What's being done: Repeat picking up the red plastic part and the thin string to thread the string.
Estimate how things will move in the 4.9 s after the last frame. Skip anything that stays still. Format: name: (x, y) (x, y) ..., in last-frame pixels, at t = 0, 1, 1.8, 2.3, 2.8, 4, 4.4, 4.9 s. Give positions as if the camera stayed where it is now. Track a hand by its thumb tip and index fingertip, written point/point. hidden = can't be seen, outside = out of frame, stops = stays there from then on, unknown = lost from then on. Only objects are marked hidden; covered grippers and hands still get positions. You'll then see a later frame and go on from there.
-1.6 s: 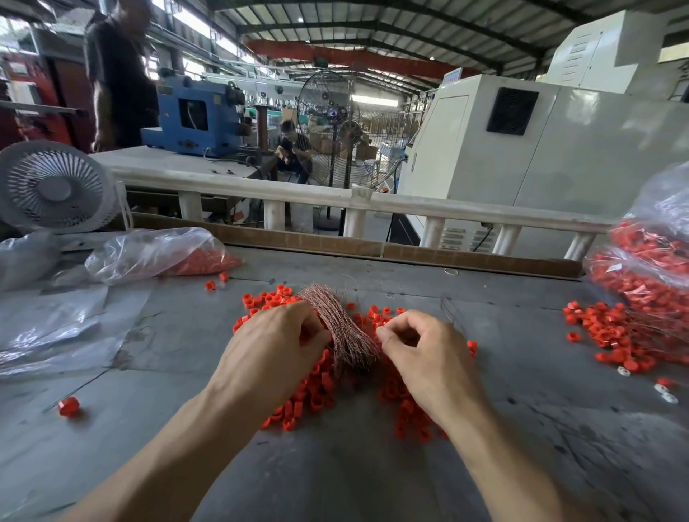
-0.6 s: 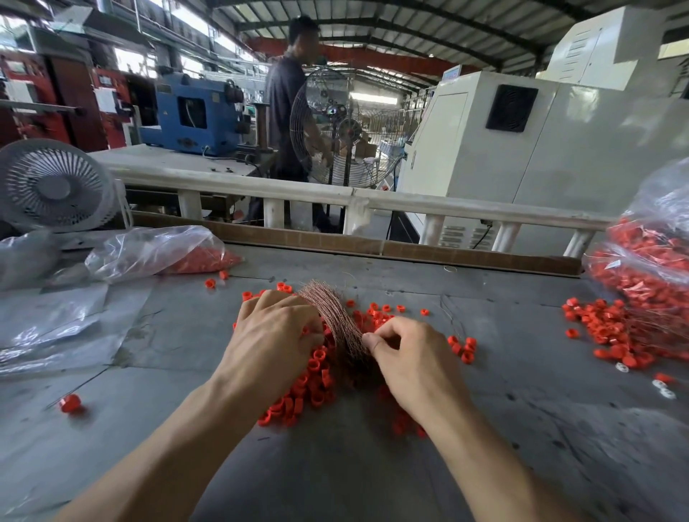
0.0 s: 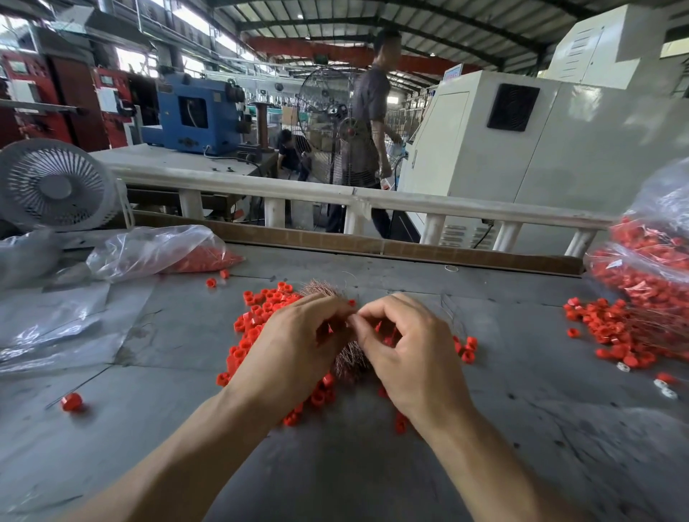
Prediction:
thin twisted wire string: hidden (356, 314) (346, 314) (415, 303) (471, 291) (464, 304) (362, 312) (361, 310)
left hand: (349, 332)/(361, 320) (356, 319)/(358, 307) (336, 302)/(334, 306) (329, 350)/(323, 344) (325, 351)/(322, 342) (372, 342)/(371, 334) (347, 308)/(347, 290) (348, 311)/(357, 285)
right hand: (353, 317)/(360, 325) (360, 316)/(365, 270) (348, 320)/(347, 322) (441, 273)/(432, 269) (515, 274)/(503, 266) (481, 273)/(474, 278) (374, 295)/(366, 297) (370, 301)/(363, 304)

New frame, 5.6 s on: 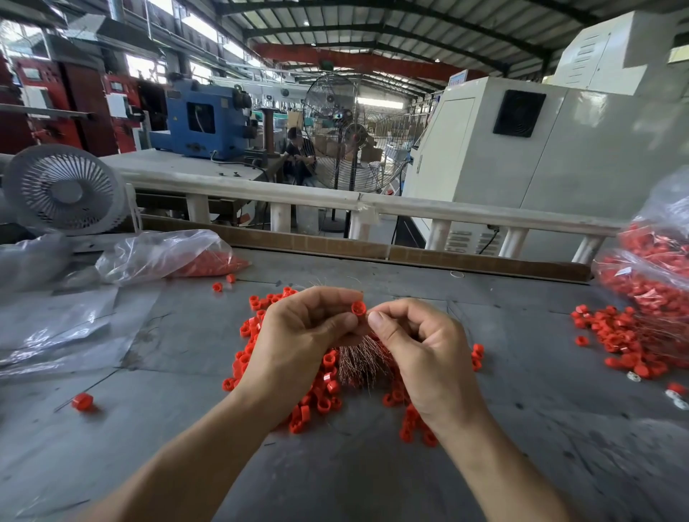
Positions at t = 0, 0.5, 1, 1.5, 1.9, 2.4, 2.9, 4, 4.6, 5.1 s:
thin twisted wire string: (367, 320) (370, 323) (370, 328) (368, 332) (367, 332) (370, 325) hidden hidden (390, 324) (380, 325)
left hand: (354, 320)/(358, 299) (352, 319)/(363, 301) (352, 319)/(362, 304) (354, 323)/(361, 311) (350, 326)/(363, 313) (357, 319)/(365, 308) (358, 311)/(367, 299) (356, 312)/(364, 307) stops
right hand: (372, 313)/(368, 320) (372, 315)/(370, 325) (373, 318)/(371, 318) (371, 319)/(369, 326) (373, 319)/(366, 324) (379, 314)/(356, 312) (372, 329)/(364, 297) (374, 316)/(356, 304) (420, 327)/(416, 336) (403, 357)/(408, 360)

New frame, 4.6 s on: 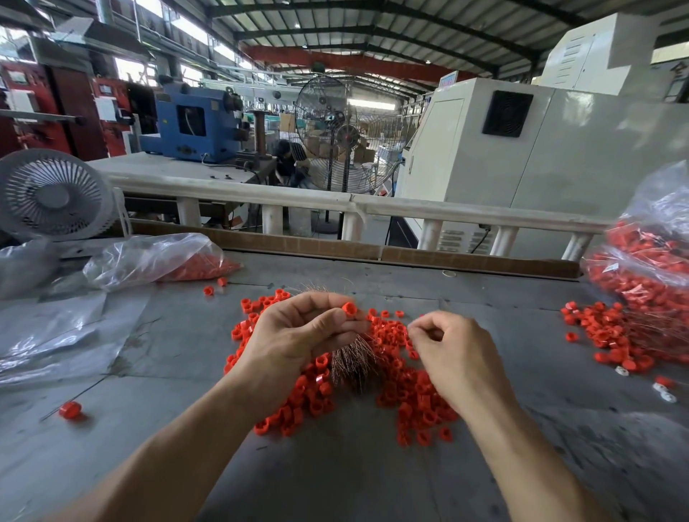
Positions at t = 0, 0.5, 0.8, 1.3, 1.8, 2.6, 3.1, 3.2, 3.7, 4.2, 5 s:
red plastic seal insert: hidden hidden hidden hidden (385, 312) (375, 306) (366, 310) (364, 310) (361, 311) stops
thin twisted wire string: (382, 324) (372, 325) (371, 325) (374, 323) (371, 327) hidden hidden hidden hidden hidden (341, 349)
left hand: (345, 309)/(352, 302) (344, 315)/(351, 307) (344, 314)/(351, 306) (348, 313)/(353, 307) (347, 317)/(355, 308) (346, 316)/(353, 311) (352, 319)/(358, 312) (352, 319)/(359, 312) (353, 317)/(359, 312) (350, 320)/(356, 313) (349, 316)/(358, 318)
right hand: (413, 327)/(409, 336) (397, 357)/(401, 359) (388, 356)/(396, 358) (396, 324)/(396, 322) (386, 314)/(382, 307) (380, 312)/(377, 301) (371, 313)/(370, 309) (369, 315)/(367, 310) (366, 318)/(364, 312) (363, 319)/(360, 314) (357, 315)/(365, 314)

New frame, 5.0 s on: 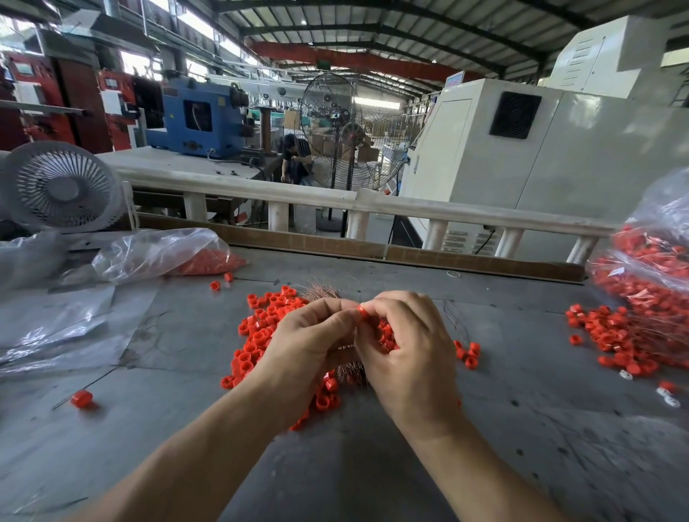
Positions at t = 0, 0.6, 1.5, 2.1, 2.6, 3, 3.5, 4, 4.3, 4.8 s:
red plastic seal cap: (361, 312) (361, 312) (368, 303) (370, 308) (363, 324) (357, 331) hidden hidden hidden hidden
red plastic seal insert: (364, 311) (364, 311) (370, 301) (372, 307) (365, 323) (358, 330) hidden hidden hidden hidden
thin twisted wire string: (347, 347) (347, 343) (360, 333) (355, 333) (335, 283) (323, 284) (459, 315) (454, 317) hidden hidden
left hand: (356, 314)/(364, 316) (353, 307)/(363, 315) (357, 307)/(368, 316) (347, 312)/(368, 307) (349, 298)/(357, 303) (348, 306)/(344, 305) (325, 304)/(340, 300) (317, 309)/(324, 312) (305, 324)/(309, 324) (306, 328)/(301, 326)
right hand: (364, 313)/(371, 312) (360, 314)/(367, 310) (372, 301)/(373, 302) (366, 315)/(369, 303) (361, 333)/(359, 313) (357, 339)/(354, 327) (470, 336)/(467, 331) (463, 338)/(468, 334) (399, 329)/(398, 333) (362, 355)/(376, 351)

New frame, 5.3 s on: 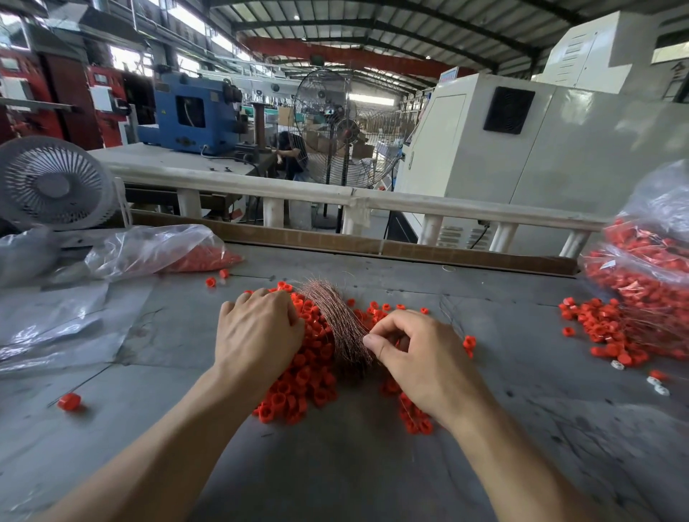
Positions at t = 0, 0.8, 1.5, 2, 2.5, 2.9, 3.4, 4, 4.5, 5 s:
thin twisted wire string: hidden (358, 319) (386, 311) (392, 306) (395, 306) (411, 320) (369, 319) (364, 318) (359, 317) (360, 313)
left hand: (297, 312)/(291, 320) (327, 292)/(325, 292) (374, 322)/(376, 327) (345, 313)/(348, 328) (341, 307)/(338, 326) (363, 339)/(354, 359) (362, 303)/(366, 311) (361, 314)/(363, 324) (355, 312)/(354, 320) (353, 304)/(351, 321)
right hand: (367, 337)/(376, 343) (369, 318)/(368, 325) (403, 295)/(387, 294) (447, 290)/(435, 289) (452, 296)/(440, 296) (462, 287)/(447, 280) (390, 311)/(386, 281) (367, 320)/(362, 304) (363, 320)/(362, 329) (364, 316)/(362, 327)

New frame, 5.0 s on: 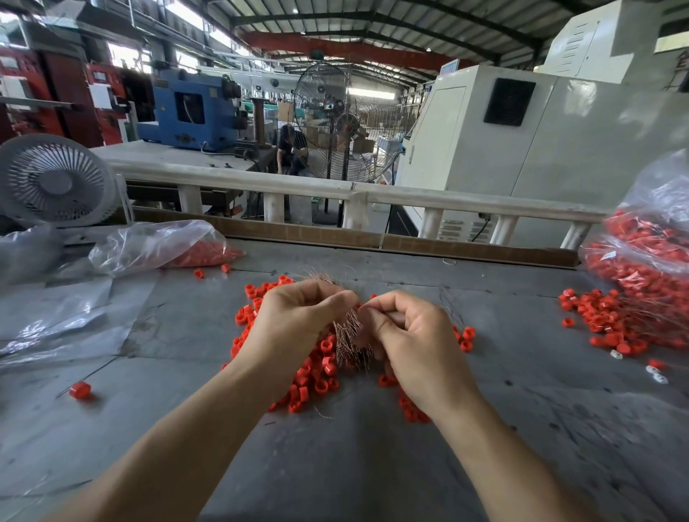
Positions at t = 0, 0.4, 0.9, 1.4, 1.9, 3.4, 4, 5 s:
thin twisted wire string: (360, 305) (391, 297) (386, 299) (369, 298) (370, 298) (364, 305) (363, 309) (368, 304)
left hand: (352, 296)/(350, 312) (327, 352)/(336, 344) (331, 352)/(334, 341) (358, 303)/(355, 285) (357, 302)/(360, 284) (357, 304)/(366, 284) (351, 294)/(365, 284) (347, 301)/(360, 289)
right hand: (364, 308)/(362, 318) (405, 289)/(397, 297) (399, 292)/(392, 300) (376, 295)/(371, 297) (375, 293)/(372, 296) (364, 302)/(362, 307) (368, 302)/(367, 305) (374, 298)/(369, 308)

